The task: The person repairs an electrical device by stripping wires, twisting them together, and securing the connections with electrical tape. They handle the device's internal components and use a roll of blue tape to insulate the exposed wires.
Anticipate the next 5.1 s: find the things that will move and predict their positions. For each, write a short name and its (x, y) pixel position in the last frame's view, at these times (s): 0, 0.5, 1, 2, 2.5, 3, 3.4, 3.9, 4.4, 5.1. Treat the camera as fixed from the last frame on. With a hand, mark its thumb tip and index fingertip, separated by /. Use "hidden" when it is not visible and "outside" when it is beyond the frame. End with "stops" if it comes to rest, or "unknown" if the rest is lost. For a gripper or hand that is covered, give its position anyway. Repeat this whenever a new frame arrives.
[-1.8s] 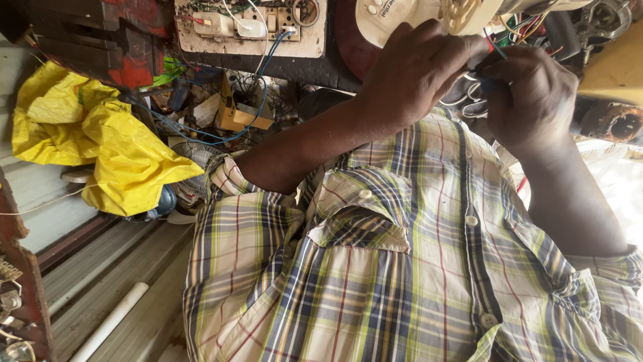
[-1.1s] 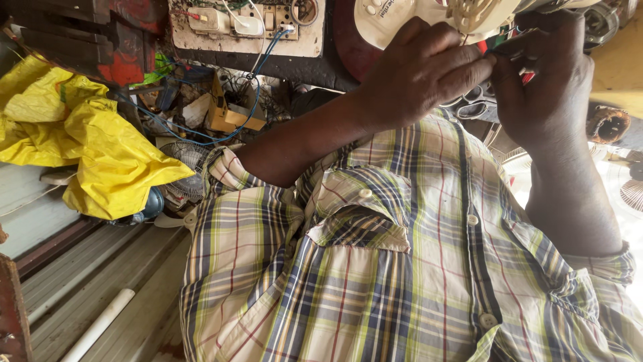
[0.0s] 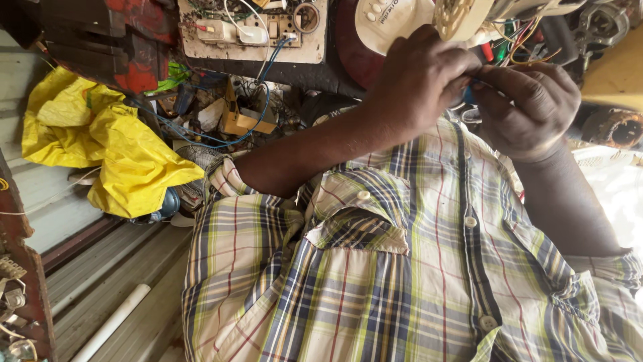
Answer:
bunch of thin colored fan wires: (507, 48) (506, 49) (497, 52) (508, 43) (505, 42) (511, 41) (514, 49) (514, 41) (512, 38) (520, 42)
left hand: (464, 90)/(475, 64) (458, 96)/(482, 72) (469, 91)/(491, 63) (472, 82)/(482, 59) (472, 84)/(491, 69) (481, 84)/(495, 49) (475, 80)/(493, 65) (478, 86)/(495, 61) (470, 89)/(495, 67) (474, 82)/(495, 48)
right hand: (476, 86)/(476, 90) (492, 82)/(513, 62) (501, 59)/(517, 50) (500, 79)/(535, 65) (501, 69)/(528, 51) (510, 72)/(525, 75) (493, 85)/(493, 77) (500, 75)/(504, 80) (512, 66)/(515, 60) (498, 66)/(502, 61)

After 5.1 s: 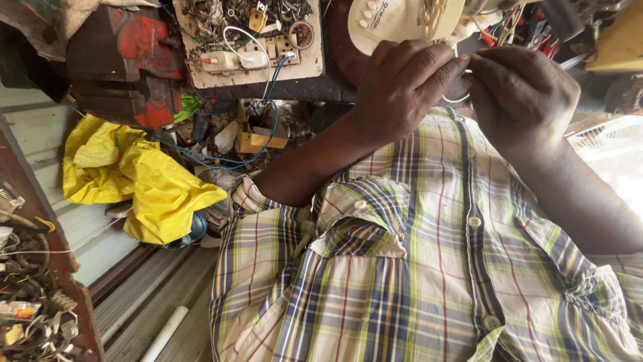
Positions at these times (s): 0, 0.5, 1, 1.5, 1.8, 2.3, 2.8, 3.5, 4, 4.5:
large metal scissors: (559, 51) (559, 51) (559, 51) (559, 51) (559, 51) (559, 51) (560, 41) (577, 90) (599, 97) (543, 87)
bunch of thin colored fan wires: (497, 35) (497, 31) (501, 17) (501, 17) (501, 17) (501, 17) (501, 17) (499, 19) (493, 29) (497, 38)
left hand: (450, 85)/(464, 50) (448, 94)/(469, 63) (420, 234)/(440, 211) (478, 106)/(478, 73) (490, 45)/(507, 0) (456, 30)/outside (457, 34)/outside (473, 29)/(476, 4) (467, 44)/(472, 20) (475, 55)/(482, 31)
right hand: (468, 69)/(471, 63) (470, 70)/(471, 65) (496, 91)/(503, 82) (510, 85)/(524, 70) (514, 84)/(523, 72) (522, 74)/(533, 57) (495, 90)/(496, 69) (584, 109)/(581, 100) (573, 150)/(554, 144) (508, 125)/(558, 107)

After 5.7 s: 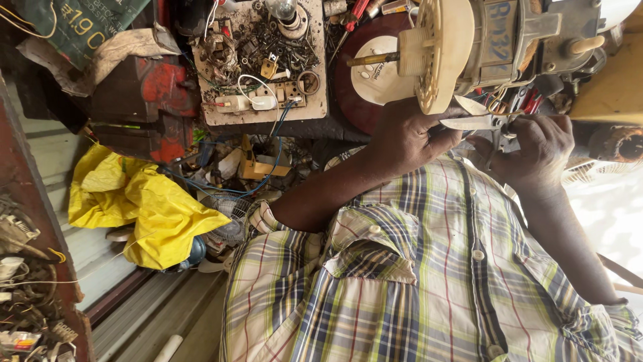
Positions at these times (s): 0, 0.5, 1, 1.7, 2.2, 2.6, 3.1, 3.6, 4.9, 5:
large metal scissors: (494, 122) (494, 123) (495, 120) (520, 148) (509, 135) (496, 119) hidden hidden hidden hidden
bunch of thin colored fan wires: (487, 103) (492, 106) (496, 105) (500, 111) (496, 109) (496, 116) (493, 125) (487, 127) (496, 122) (496, 122)
left hand: (460, 137)/(461, 111) (462, 139)/(465, 112) (462, 136)/(468, 115) (468, 132)/(473, 118) (470, 130)/(474, 117) (470, 136)/(475, 121) (472, 140)/(477, 125) (469, 144)/(476, 123) (472, 149)/(485, 128) (472, 148)/(483, 131)
right hand: (471, 145)/(509, 134) (485, 132)/(515, 133) (498, 126)/(522, 133) (508, 150)/(531, 155) (477, 121)/(496, 110) (554, 120)/(560, 113) (520, 137)/(514, 133) (477, 149)/(470, 150) (487, 147)/(497, 143) (487, 148)/(496, 141)

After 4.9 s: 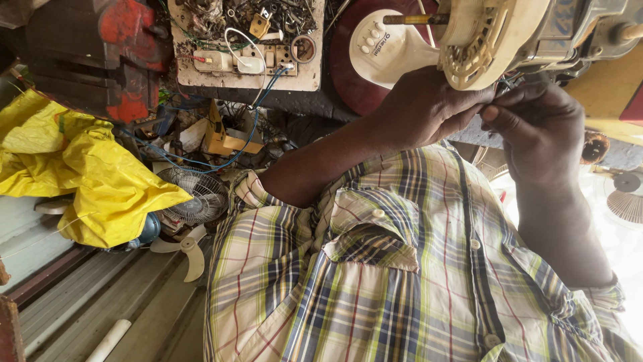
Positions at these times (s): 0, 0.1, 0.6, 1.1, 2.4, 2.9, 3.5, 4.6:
right hand: (490, 113)/(501, 108) (490, 114)/(500, 106) (500, 110)/(496, 108) (493, 106)/(499, 106) (506, 104)/(497, 108) (498, 105)/(501, 101) (518, 105)/(512, 105) (497, 109)/(503, 106)

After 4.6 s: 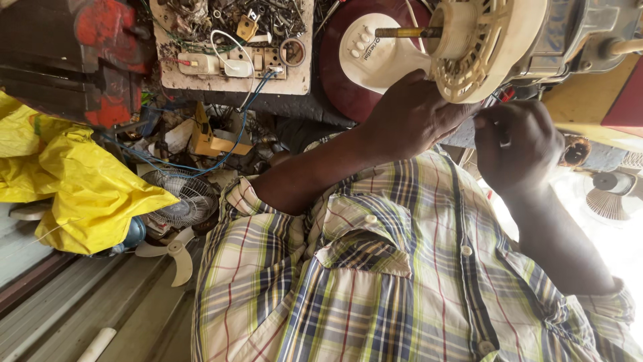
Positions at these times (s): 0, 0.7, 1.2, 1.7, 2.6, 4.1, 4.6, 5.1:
bunch of thin colored fan wires: (491, 99) (489, 104) (493, 106) (490, 100) (483, 93) (511, 61) stops
left hand: (457, 120)/(485, 94) (450, 126)/(482, 96) (458, 124)/(479, 95) (459, 122)/(479, 92) (456, 113)/(451, 102) (268, 49)/(251, 31) unknown
right hand: (483, 115)/(489, 113) (481, 114)/(488, 116) (501, 112)/(500, 113) (476, 112)/(483, 114) (460, 114)/(472, 117) (462, 122)/(473, 104) (456, 140)/(472, 116) (450, 138)/(454, 121)

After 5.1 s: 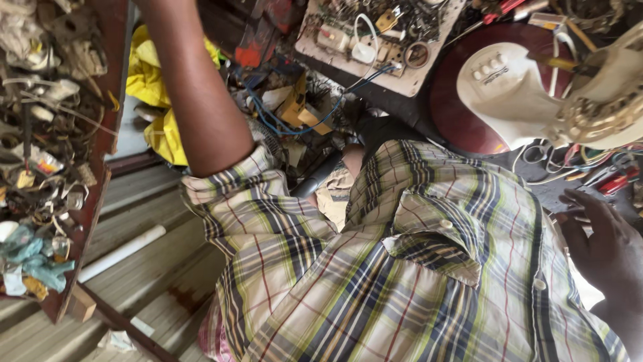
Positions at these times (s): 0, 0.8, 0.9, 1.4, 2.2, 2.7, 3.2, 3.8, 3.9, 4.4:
dirty beige rag: hidden (383, 150) (404, 144) (404, 152) (471, 192) (457, 148) (431, 122) outside outside outside
left hand: outside (367, 159)/(356, 58) (418, 194)/(427, 94) (430, 147)/(431, 105) (455, 190)/(461, 154) (449, 148)/(445, 123) (423, 97)/(411, 80) outside outside (437, 87)/(438, 82)
right hand: (560, 216)/(572, 202) (404, 169)/(403, 123) (405, 165)/(402, 121) (452, 201)/(468, 136) (467, 204)/(452, 198) (513, 195)/(472, 162) (470, 179)/(484, 178) (584, 245)/(583, 239) (577, 249)/(582, 243) (571, 248)/(583, 240)

